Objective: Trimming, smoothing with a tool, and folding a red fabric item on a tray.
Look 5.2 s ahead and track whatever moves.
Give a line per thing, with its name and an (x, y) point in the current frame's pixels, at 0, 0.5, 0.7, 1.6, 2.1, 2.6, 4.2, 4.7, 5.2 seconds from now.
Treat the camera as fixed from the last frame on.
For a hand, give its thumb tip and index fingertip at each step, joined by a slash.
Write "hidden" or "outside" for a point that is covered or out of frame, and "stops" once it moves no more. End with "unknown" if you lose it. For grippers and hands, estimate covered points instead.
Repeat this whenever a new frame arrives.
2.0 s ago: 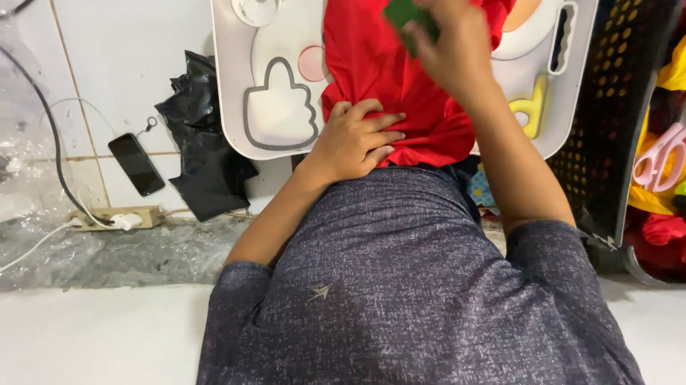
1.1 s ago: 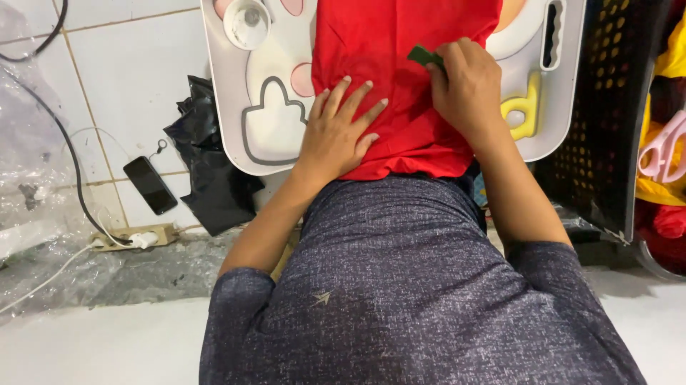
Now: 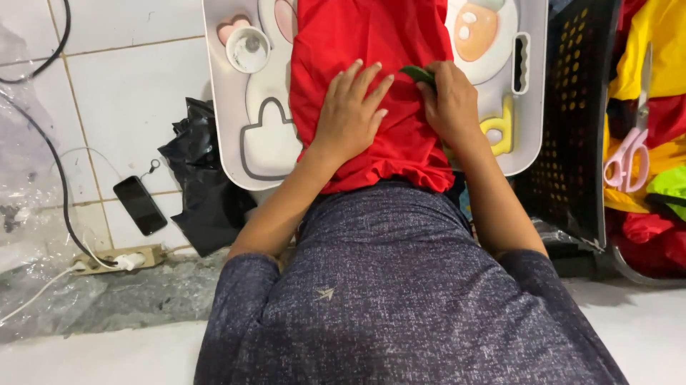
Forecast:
red fabric cover with black elastic trim: (373, 80) (380, 83) (381, 88) (375, 87) (374, 89) (377, 94) stops
small flat green tool: (418, 75) (392, 56) (381, 49) (423, 65) (417, 74) (439, 51) hidden hidden (417, 8)
left hand: (383, 114)/(387, 83) (386, 137)/(390, 104) (388, 138)/(391, 106) (351, 109)/(348, 90) (352, 108)/(348, 110) (368, 116)/(369, 83) (358, 125)/(357, 95) (358, 131)/(362, 107) (357, 132)/(358, 103)
right hand: (424, 89)/(429, 74) outside (413, 43)/(409, 39) (425, 75)/(430, 66) (420, 83)/(425, 71) (439, 61)/(445, 50) unknown

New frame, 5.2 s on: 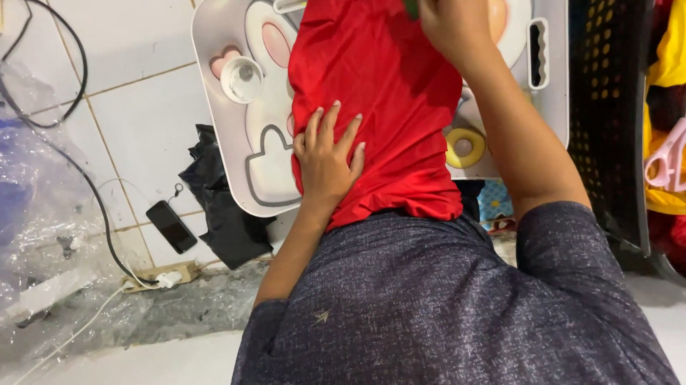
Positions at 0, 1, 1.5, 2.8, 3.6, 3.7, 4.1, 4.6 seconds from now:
red fabric cover with black elastic trim: (377, 107) (369, 103) (330, 114) (282, 82) (348, 97) (348, 105) (338, 112) (350, 110)
small flat green tool: (412, 7) (449, 95) (514, 93) stops
left hand: (361, 144)/(358, 115) (322, 137)/(289, 116) (251, 130)/(248, 92) (164, 40)/(109, 41) unknown
right hand: (403, 12)/(408, 5) (450, 105)/(458, 91) (527, 108)/(560, 75) (463, 100)/(480, 63) (583, 49)/(560, 31) (537, 62)/(523, 36) (485, 62)/(487, 52) (520, 64)/(519, 46)

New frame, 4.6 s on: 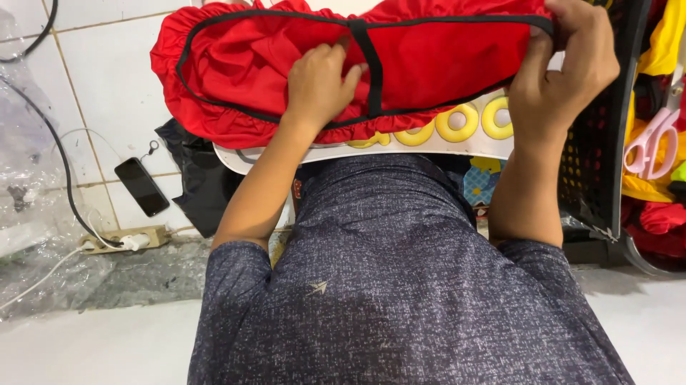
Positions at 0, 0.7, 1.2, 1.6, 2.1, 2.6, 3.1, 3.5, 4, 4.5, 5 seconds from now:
red fabric cover with black elastic trim: (354, 70) (329, 63) (333, 67) (331, 68) (328, 73) (334, 77) (360, 32) (371, 50) (365, 55) (349, 64) (353, 61)
small flat green tool: (522, 70) (522, 70) (524, 70) (484, 81) (474, 31) (525, 18) (594, 0) (566, 50) (541, 93) (478, 70) (550, 73)
left hand: (358, 66)/(340, 64) (391, 111)/(388, 83) (401, 99)/(398, 89) (408, 106)/(405, 103) (398, 118)/(397, 113) (246, 34)/outside outside (151, 29)/(153, 13) (295, 89)/(293, 73) (385, 106)/(395, 93) (326, 105)/(327, 103)
right hand: (539, 30)/(544, 7) (522, 63)/(534, 44) (502, 92)/(532, 77) (474, 96)/(482, 88) (487, 35)/(496, 22) (486, 24)/outside (576, 0)/outside (566, 44)/(590, 36) (527, 101)/(539, 80) (467, 73)/(478, 64) (518, 76)/(543, 50)

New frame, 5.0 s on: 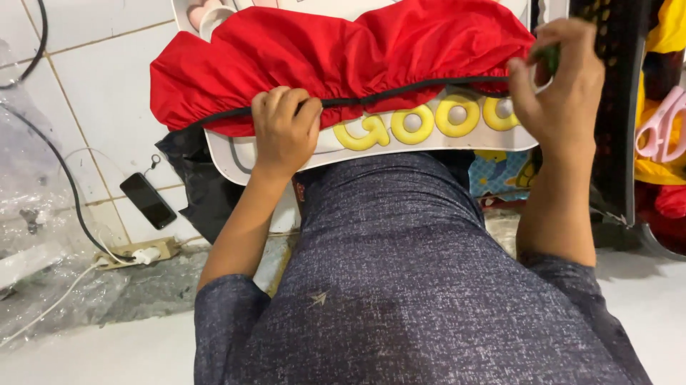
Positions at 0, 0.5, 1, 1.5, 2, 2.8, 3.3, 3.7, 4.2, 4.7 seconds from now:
red fabric cover with black elastic trim: (343, 59) (348, 60) (350, 23) (341, 52) (337, 61) (349, 60) (344, 65) (350, 63) (345, 66) (351, 61)
small flat green tool: (547, 59) (544, 79) (640, 8) (571, 44) (519, 71) (398, 91) (411, 40) (422, 74) (425, 71) (443, 64)
left hand: (318, 105)/(318, 104) (310, 102)/(316, 90) (234, 14)/outside (290, 98)/(296, 80) (380, 111)/(390, 98) (391, 153)/(404, 124) (364, 140)/(373, 127) (180, 68)/(183, 63) (178, 85)/(185, 98) (200, 132)/(156, 78)
right hand: (514, 64)/(537, 35) (539, 79)/(541, 62) outside/(621, 17) (505, 129)/(509, 110) (523, 83)/(524, 59) (418, 80)/(419, 67) (416, 52)/(423, 36) (421, 72)/(429, 66) (423, 67)/(432, 61) (441, 63)/(450, 57)

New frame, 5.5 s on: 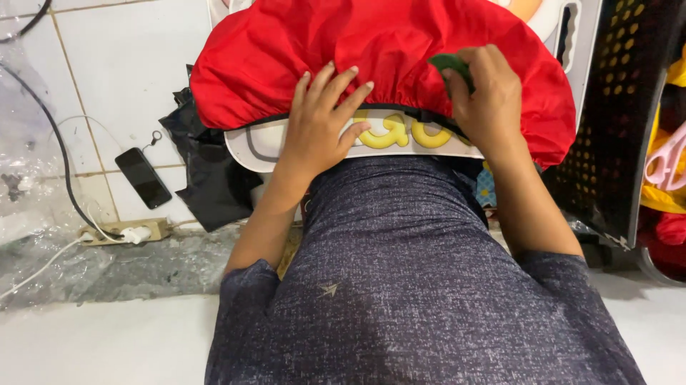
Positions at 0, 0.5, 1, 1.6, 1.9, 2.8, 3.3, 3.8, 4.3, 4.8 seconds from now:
red fabric cover with black elastic trim: (384, 59) (392, 49) (387, 43) (377, 51) (374, 47) (414, 33) (402, 39) (395, 37) (448, 26) (396, 33)
small flat green tool: (450, 67) hidden hidden (459, 17) (462, 2) outside outside (633, 74) (658, 94) (564, 109)
left hand: (367, 121)/(366, 86) (381, 131)/(380, 88) (334, 115)/(332, 85) (188, 73)/(209, 87) (231, 106)/(188, 65) (237, 119)/(221, 82) (207, 122)/(198, 83) (196, 112)/(177, 76) (224, 88)/(199, 49) (482, 114)/(492, 67)
right hand: (447, 72)/(455, 62) (404, 24)/(403, 10) unknown

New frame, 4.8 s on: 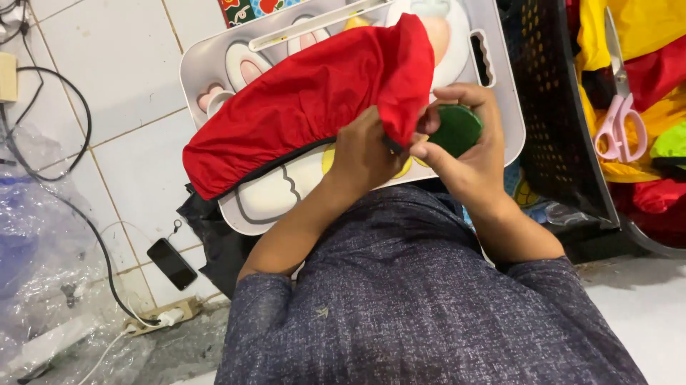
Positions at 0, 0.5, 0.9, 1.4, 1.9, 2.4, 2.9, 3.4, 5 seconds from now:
red fabric cover with black elastic trim: (316, 102) (335, 65) (408, 44) (308, 91) (310, 104) (306, 112) (311, 113) (307, 108) (318, 107)
small flat green tool: (456, 128) (366, 119) (429, 82) (472, 110) (472, 146) (480, 135) (471, 53) (402, 85) (299, 66)
left hand: (413, 143)/(401, 107) outside (14, 12)/(56, 2) (152, 122)/(172, 115) (177, 166)/(145, 184) (400, 167)/(408, 140) (413, 181)/(423, 163) (366, 153)/(371, 147) (321, 160)/(304, 128)
right hand: (413, 139)/(452, 87) (337, 157)/(355, 99) (392, 89)/(417, 62) (467, 96)/(467, 92) (450, 166)/(454, 135) (476, 137)/(473, 126) (464, 58)/(465, 35) (404, 87)/(405, 71) (308, 74)/(295, 67)

